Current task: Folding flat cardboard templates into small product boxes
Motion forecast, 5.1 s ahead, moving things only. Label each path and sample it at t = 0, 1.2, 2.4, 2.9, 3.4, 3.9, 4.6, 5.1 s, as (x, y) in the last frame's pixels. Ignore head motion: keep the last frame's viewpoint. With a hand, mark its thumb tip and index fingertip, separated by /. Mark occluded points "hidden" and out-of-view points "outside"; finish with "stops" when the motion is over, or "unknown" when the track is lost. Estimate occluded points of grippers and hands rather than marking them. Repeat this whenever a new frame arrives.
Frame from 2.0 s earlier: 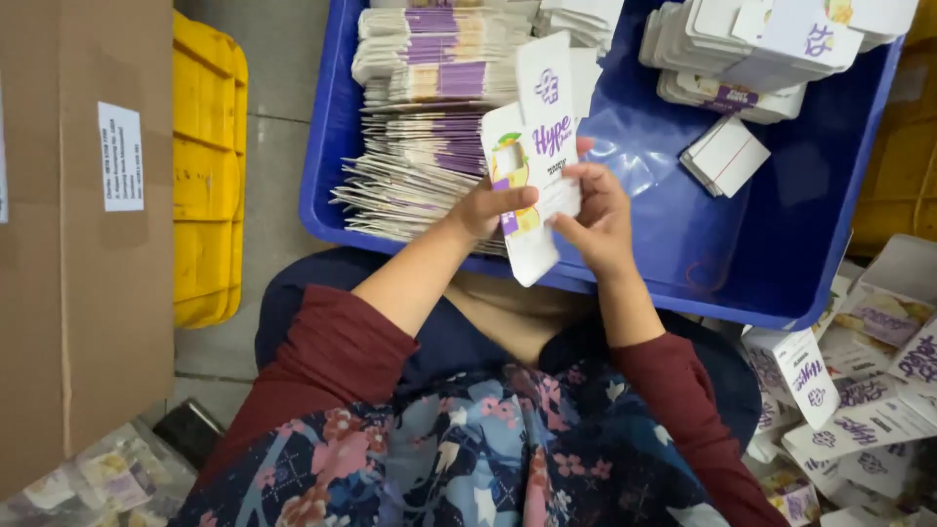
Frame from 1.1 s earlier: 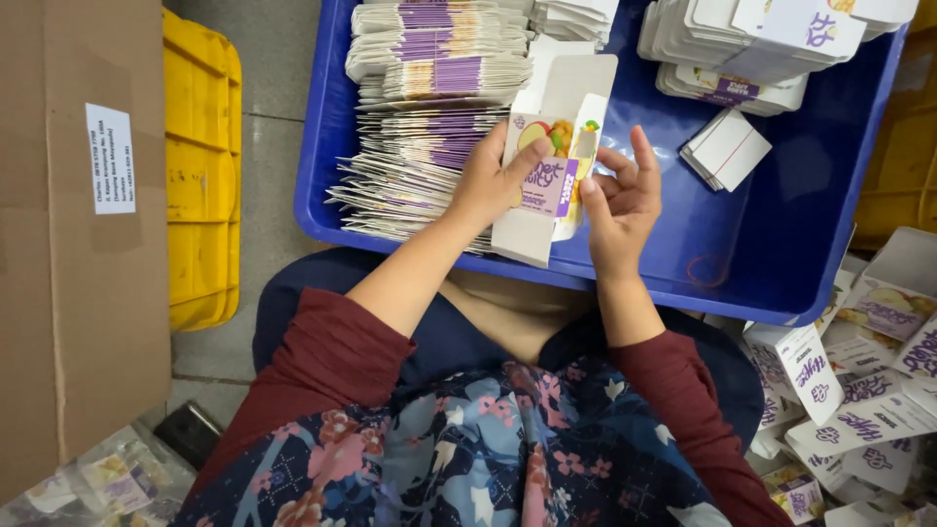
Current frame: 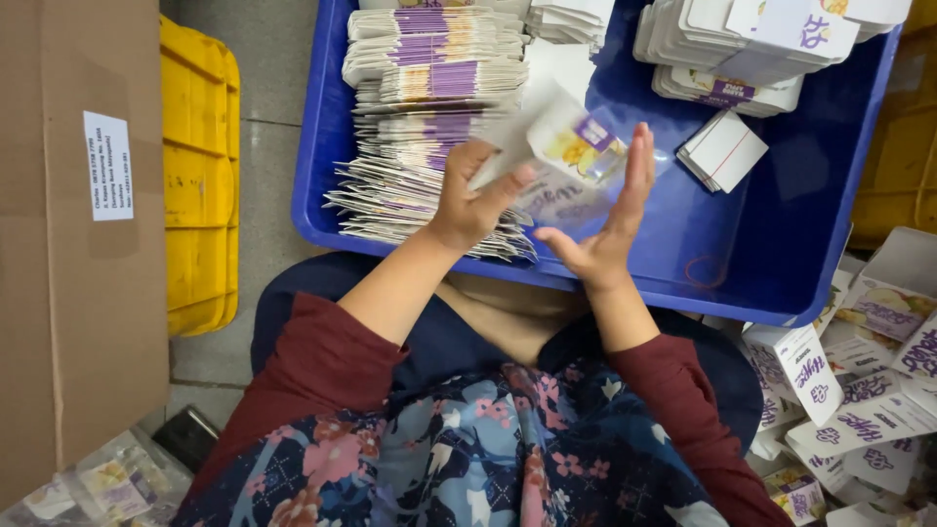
white and purple fruit-print carton: (564, 154) (558, 204) (533, 219) (531, 222) (540, 223) (540, 227) (536, 203) (605, 158)
left hand: (534, 177)/(532, 179) (579, 216)/(561, 160) (562, 223)/(556, 128) (562, 212)/(573, 142) (569, 220)/(579, 165) (569, 216)/(571, 169) (545, 160)/(530, 122) (542, 172)/(531, 130)
right hand: (521, 242)/(642, 139) (554, 206)/(580, 184) (591, 190)/(596, 168) (577, 199)/(584, 176) (567, 200)/(577, 171) (570, 196)/(577, 174) (579, 200)/(617, 130) (632, 184)/(593, 185)

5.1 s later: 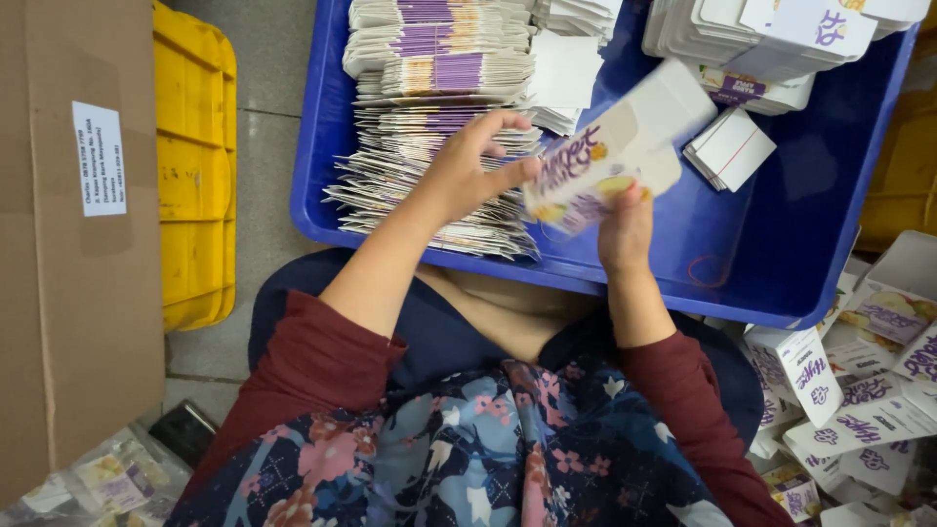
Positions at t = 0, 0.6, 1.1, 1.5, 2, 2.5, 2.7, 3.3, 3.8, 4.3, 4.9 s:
white and purple fruit-print carton: (608, 154) (433, 82) (432, 83) (495, 127) (537, 184) (529, 171) (525, 154) (562, 164) (574, 158) (561, 159) (557, 170)
white cardboard insert: (564, 69) (564, 69) (567, 74) (645, 80) (600, 153) (600, 161) (669, 156) (625, 211) (644, 193) (627, 205) (606, 207)
left hand: (544, 168)/(533, 125) (441, 93)/(433, 54) (448, 84)/(430, 45) (502, 141)/(513, 114) (534, 221)/(545, 180) (529, 224)/(539, 181) (546, 202)/(542, 107) (557, 179)/(548, 153) (557, 204)/(561, 123) (522, 147)/(539, 133) (522, 159)/(542, 127)
right hand: (634, 180)/(595, 181) (570, 172)/(579, 145) (568, 107)/(599, 100) (623, 127)/(642, 108) (563, 189)/(612, 133) (589, 189)/(596, 146) (670, 181)/(667, 122) (586, 208)/(606, 180) (618, 191)/(618, 170) (624, 188)/(608, 171) (606, 195)/(608, 161)

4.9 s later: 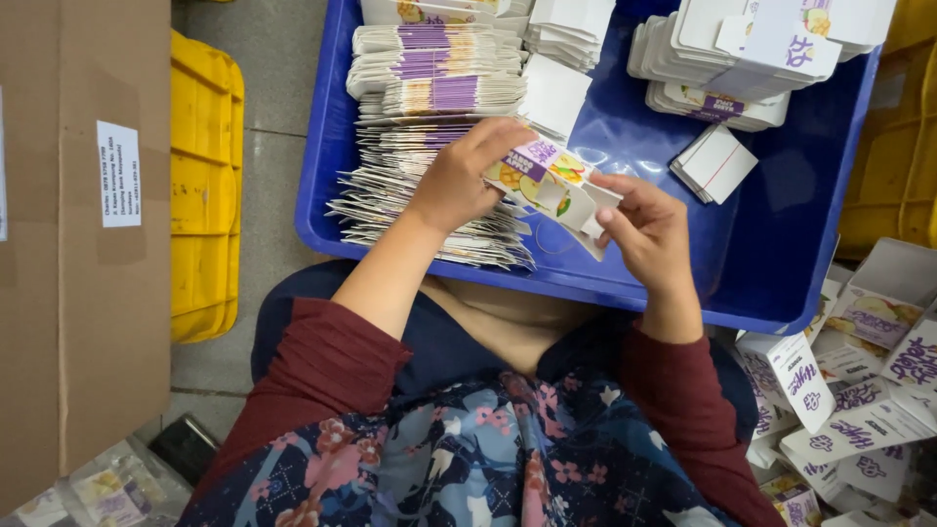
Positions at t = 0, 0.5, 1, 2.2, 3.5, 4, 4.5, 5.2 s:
white and purple fruit-print carton: (548, 183) (547, 187) (549, 194) (551, 190) hidden hidden (774, 486) (774, 486)
left hand: (514, 173)/(533, 142) (514, 185)/(538, 139) (520, 187)/(543, 145) (518, 179)/(533, 149) (444, 125)/(451, 114) (451, 122)/(451, 123) (443, 131)/(442, 139) (461, 105)/(469, 97)
right hand: (595, 206)/(597, 175) (600, 227)/(610, 191) (582, 215)/(616, 198) (595, 201)/(602, 142) unknown

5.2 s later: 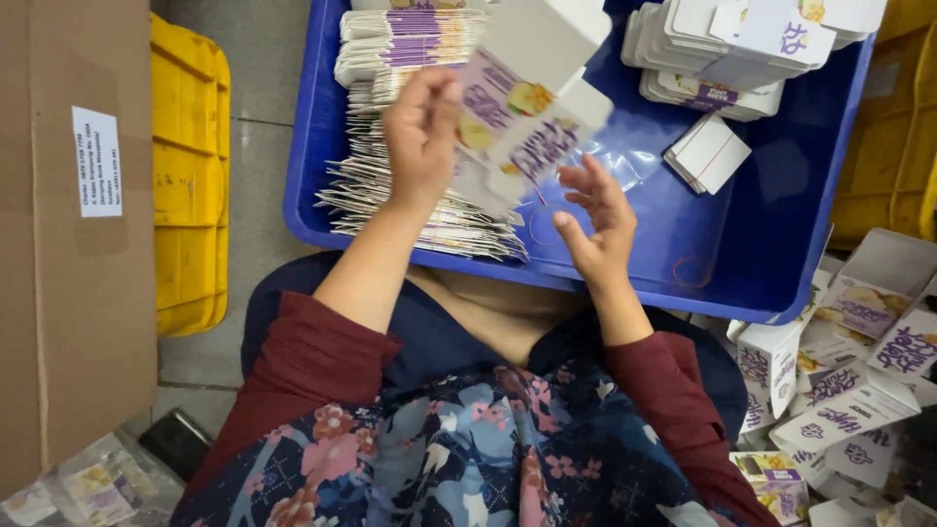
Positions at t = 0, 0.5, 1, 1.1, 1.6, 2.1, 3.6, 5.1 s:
white and purple fruit-print carton: (527, 102) (576, 152) (554, 172) (564, 167) (574, 161) (554, 185) (541, 221) (533, 228)
left hand: (457, 90)/(465, 82) (550, 198)/(534, 131) (534, 184)/(559, 183) (531, 180)/(556, 182) (555, 176)/(556, 116) (557, 195)/(555, 120) (552, 222)/(562, 168) (556, 233)/(577, 153)
right hand: (555, 216)/(587, 159) (610, 179)/(608, 155) (545, 202)/(599, 143) (547, 201)/(606, 143) (568, 197)/(649, 150) (544, 214)/(616, 143) (601, 207)/(622, 143) (594, 196)/(588, 176)

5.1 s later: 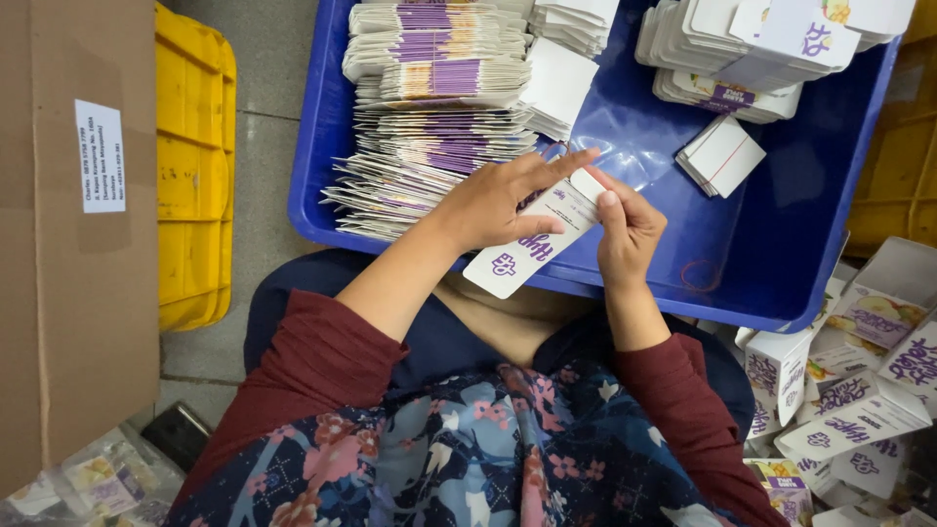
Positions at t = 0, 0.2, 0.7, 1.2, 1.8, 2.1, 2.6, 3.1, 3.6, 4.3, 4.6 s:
white and purple fruit-print carton: (542, 227) (541, 227) (537, 227) (536, 225) (538, 195) (622, 172) (477, 75) (473, 76) (481, 81) (514, 146) (523, 158)
white cardboard insert: (558, 79) (558, 79) (558, 79) (558, 79) (558, 79) (558, 79) (558, 79) (559, 77) (562, 77) (603, 136) (585, 195)
left hand: (566, 233)/(589, 152) (563, 233)/(593, 160) (562, 229)/(588, 154) (564, 225)/(584, 157) (532, 142)/(535, 111) (546, 215)/(550, 145) (481, 106)/(461, 54) (476, 96)/(456, 49) (485, 99)/(469, 56) (475, 142)/(508, 125) (483, 158)/(520, 144)
right hand: (605, 196)/(599, 175) (602, 193)/(601, 176) (595, 200)/(589, 177) (565, 212)/(583, 176) (593, 207)/(638, 142) (586, 218)/(615, 201) (572, 156)/(587, 121) (572, 106)/(583, 95) (564, 96)/(579, 109) (622, 140)/(632, 118) (557, 203)/(555, 171)

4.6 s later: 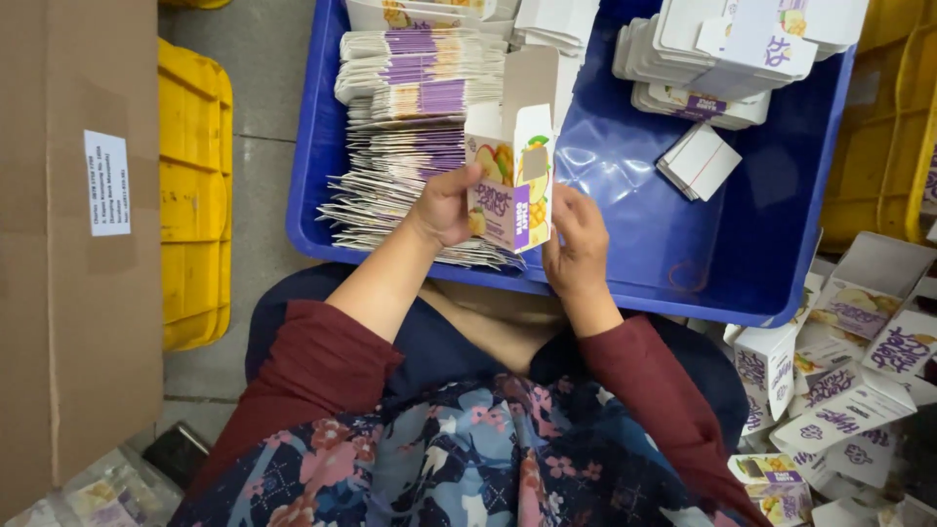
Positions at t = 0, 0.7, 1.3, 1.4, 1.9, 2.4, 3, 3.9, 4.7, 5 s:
white and purple fruit-print carton: (511, 173) (512, 165) (500, 161) (496, 160) (486, 178) (510, 167) (511, 181) (519, 174) (521, 171) (526, 179)
white cardboard insert: (558, 198) (606, 150) (562, 173) (554, 175) (535, 196) (548, 195) hidden hidden hidden hidden
left hand: (473, 173)/(508, 160) (492, 184)/(514, 142) (500, 190)/(505, 124) (491, 185)/(492, 119) (492, 163)/(459, 92) (485, 145)/(480, 98) (485, 137)/(486, 128) (493, 135)/(493, 126) (492, 141)/(492, 121) (499, 147)/(502, 127)
right hand: (544, 213)/(541, 183) (606, 175)/(625, 149) (568, 193)/(587, 175) (557, 206)/(572, 183) (543, 213)/(547, 189) (569, 188)/(554, 174) (548, 214)/(542, 198) (549, 205)/(549, 198) (561, 203)/(556, 189) (569, 195)/(563, 185)

